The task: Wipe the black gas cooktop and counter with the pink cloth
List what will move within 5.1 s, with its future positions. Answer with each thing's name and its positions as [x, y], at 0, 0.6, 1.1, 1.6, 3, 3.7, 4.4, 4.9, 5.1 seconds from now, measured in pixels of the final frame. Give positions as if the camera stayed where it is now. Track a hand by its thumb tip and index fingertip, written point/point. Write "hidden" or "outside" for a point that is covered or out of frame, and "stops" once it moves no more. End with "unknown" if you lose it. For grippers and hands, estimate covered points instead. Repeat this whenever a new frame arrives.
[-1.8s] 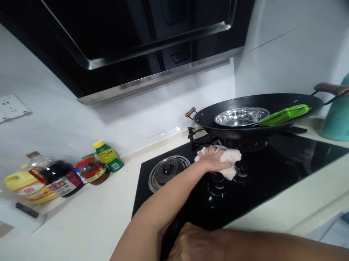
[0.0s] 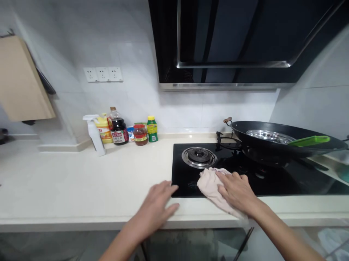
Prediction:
pink cloth with purple stripe: [218, 188] [160, 199] [219, 194] [269, 192] [248, 159] [216, 167] [216, 176] [252, 191] [250, 190]
left hand: [175, 203]/[176, 187] [134, 191]/[134, 187] [135, 192]/[134, 191] [136, 192]/[136, 191] [136, 191]/[133, 189] stops
right hand: [219, 184]/[215, 173] [147, 213]/[154, 193] [218, 201]/[218, 186] [269, 190]/[267, 181] [240, 158]/[241, 156] [206, 176]/[205, 172] [204, 182]/[207, 171] [246, 199]/[246, 188] unknown

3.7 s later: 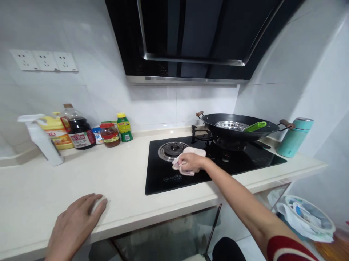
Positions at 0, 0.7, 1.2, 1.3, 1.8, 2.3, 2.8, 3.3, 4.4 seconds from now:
pink cloth with purple stripe: [189, 160] [189, 169] [218, 176] [217, 176] [214, 174] [129, 216] [215, 193] hidden [157, 216]
left hand: [102, 201]/[101, 200] [100, 201]/[100, 199] [102, 200]/[100, 199] [102, 200]/[100, 199] [101, 201]/[99, 198] [99, 203]/[98, 199] [100, 203]/[99, 200] [102, 204]/[101, 201] [166, 240]/[161, 205]
right hand: [180, 170]/[179, 167] [178, 176]/[181, 165] [214, 185]/[214, 174] unknown

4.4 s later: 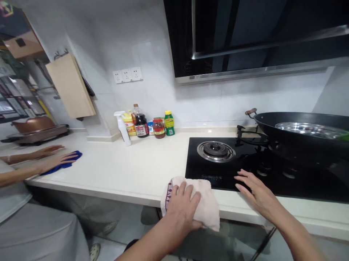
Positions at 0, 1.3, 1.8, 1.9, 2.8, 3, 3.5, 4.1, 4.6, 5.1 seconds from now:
pink cloth with purple stripe: [194, 202] [130, 194] [187, 209] [191, 210] [131, 196] [129, 195] [158, 154] [176, 139] [173, 173] [189, 177]
left hand: [201, 227]/[199, 195] [156, 197]/[156, 191] [196, 233]/[192, 197] [203, 233]/[198, 198] [132, 203]/[136, 187] [144, 190]/[142, 176] [169, 153]/[165, 148] [184, 139]/[182, 136] [183, 172]/[185, 163] [196, 179]/[201, 172]
right hand: [237, 185]/[234, 178] [240, 191]/[233, 182] [238, 192]/[232, 182] [238, 192]/[232, 182] [227, 183]/[224, 179] [211, 183]/[208, 175] [206, 187]/[201, 173] [206, 187]/[201, 170] [208, 187]/[201, 172] [211, 167]/[212, 172]

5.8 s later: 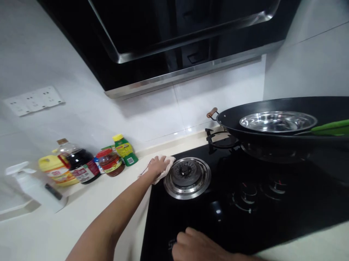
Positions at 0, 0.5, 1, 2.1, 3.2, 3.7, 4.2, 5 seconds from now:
pink cloth with purple stripe: [159, 168] [189, 152] [223, 159] [170, 207] [192, 153] [214, 160] [222, 183] [168, 193]
left hand: [169, 163]/[165, 158] [200, 152]/[197, 148] [244, 163]/[241, 155] [174, 209]/[176, 190] [195, 156]/[194, 147] [215, 170]/[223, 161] [235, 190]/[231, 177] [176, 190]/[171, 180]

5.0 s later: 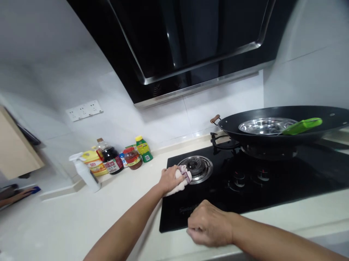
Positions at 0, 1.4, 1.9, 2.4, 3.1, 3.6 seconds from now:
pink cloth with purple stripe: [178, 179] [171, 219] [194, 196] [213, 169] [278, 195] [271, 164]
left hand: [185, 176]/[181, 170] [153, 218]/[159, 204] [153, 232]/[156, 219] [151, 231]/[154, 218] [154, 233]/[156, 219] [154, 234]/[156, 221]
right hand: [192, 232]/[201, 233] [162, 257]/[164, 217] [188, 206]/[192, 190] [203, 176]/[210, 166] [277, 199]/[279, 194] [259, 158]/[265, 155]

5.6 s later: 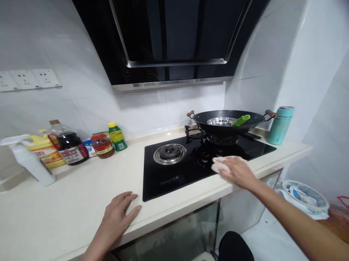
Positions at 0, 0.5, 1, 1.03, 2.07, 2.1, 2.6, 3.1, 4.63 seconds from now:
pink cloth with purple stripe: [225, 167] [309, 177] [248, 159] [245, 158] [224, 150] [225, 149] [224, 162] [206, 156] hidden
left hand: [137, 206]/[137, 197] [137, 205]/[137, 197] [137, 206]/[136, 197] [137, 206]/[136, 197] [137, 206]/[136, 197] [137, 206]/[136, 197] [138, 207]/[138, 198] [137, 206]/[137, 197] [140, 215]/[138, 200]
right hand: [213, 173]/[209, 164] [300, 156]/[300, 163] unknown

